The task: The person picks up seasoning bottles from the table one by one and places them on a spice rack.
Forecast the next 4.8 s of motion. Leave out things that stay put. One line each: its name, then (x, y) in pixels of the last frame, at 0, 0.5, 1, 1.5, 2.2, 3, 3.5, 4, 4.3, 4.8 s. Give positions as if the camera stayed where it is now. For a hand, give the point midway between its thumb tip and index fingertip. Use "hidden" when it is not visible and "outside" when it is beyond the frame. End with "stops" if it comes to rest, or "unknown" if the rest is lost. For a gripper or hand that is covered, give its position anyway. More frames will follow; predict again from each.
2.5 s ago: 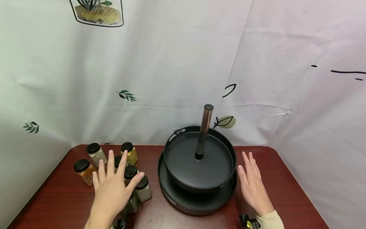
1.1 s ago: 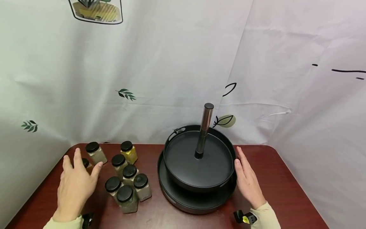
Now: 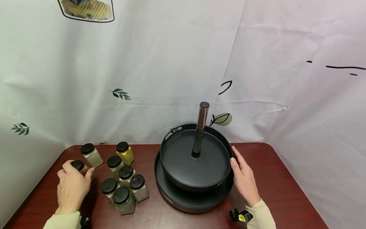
orange spice jar: (82, 170) (81, 170) (77, 166) (80, 157) (99, 145) (138, 134) (158, 134) (168, 139) (169, 141) (171, 141)
left hand: (73, 167) (73, 167) (64, 160) (69, 153) (91, 138) (133, 127) (155, 127) (166, 133) (168, 135) (170, 136)

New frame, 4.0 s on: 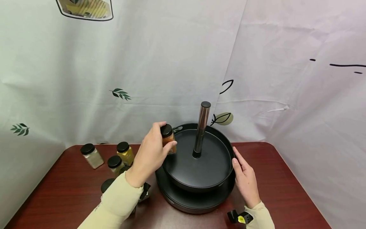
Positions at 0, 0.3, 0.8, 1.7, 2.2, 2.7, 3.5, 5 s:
left hand: (167, 133) (168, 135) (170, 137) (166, 134) (136, 134) (106, 147) (94, 181) (110, 194)

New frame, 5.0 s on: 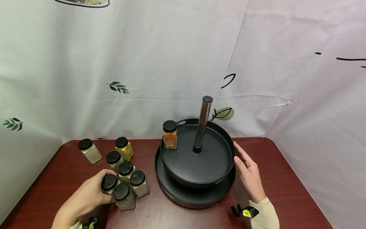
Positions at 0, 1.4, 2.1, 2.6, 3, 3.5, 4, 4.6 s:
beige spice jar: (111, 185) (98, 173) (97, 164) (109, 157) (128, 149) (146, 144) (162, 144) (169, 146)
left hand: (109, 191) (91, 173) (92, 164) (105, 157) (123, 150) (141, 146) (157, 145) (167, 148)

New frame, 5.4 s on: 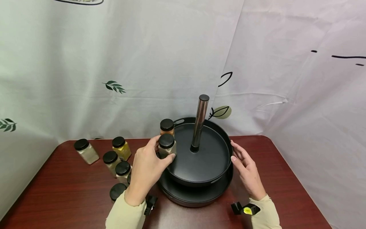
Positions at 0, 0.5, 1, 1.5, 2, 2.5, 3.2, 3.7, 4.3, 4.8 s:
green herb jar: (117, 191) (117, 191) (117, 191) (117, 191) (117, 191) (117, 191) (123, 197) (124, 195) stops
left hand: (165, 147) (165, 147) (147, 148) (124, 152) (115, 162) (115, 181) (122, 192) (125, 196) stops

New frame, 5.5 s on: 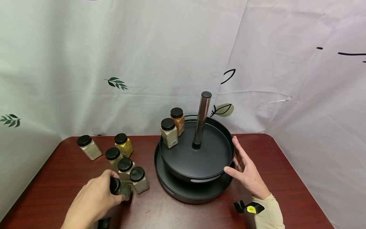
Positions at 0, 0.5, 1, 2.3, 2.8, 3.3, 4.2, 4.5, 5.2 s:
green herb jar: (121, 188) (115, 184) (112, 175) (132, 156) (152, 146) (166, 143) (172, 147) (171, 147) (169, 144)
left hand: (117, 190) (109, 184) (102, 174) (120, 155) (141, 146) (159, 143) (168, 146) (168, 146) (159, 146)

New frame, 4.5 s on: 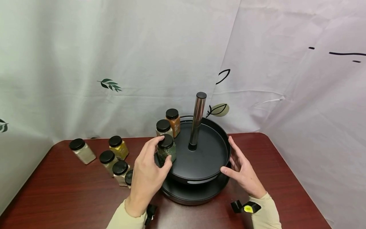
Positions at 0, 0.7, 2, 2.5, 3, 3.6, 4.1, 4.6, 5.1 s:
left hand: (163, 148) (155, 148) (105, 160) (109, 169) (115, 172) (118, 173) (118, 173) (117, 176) (114, 176)

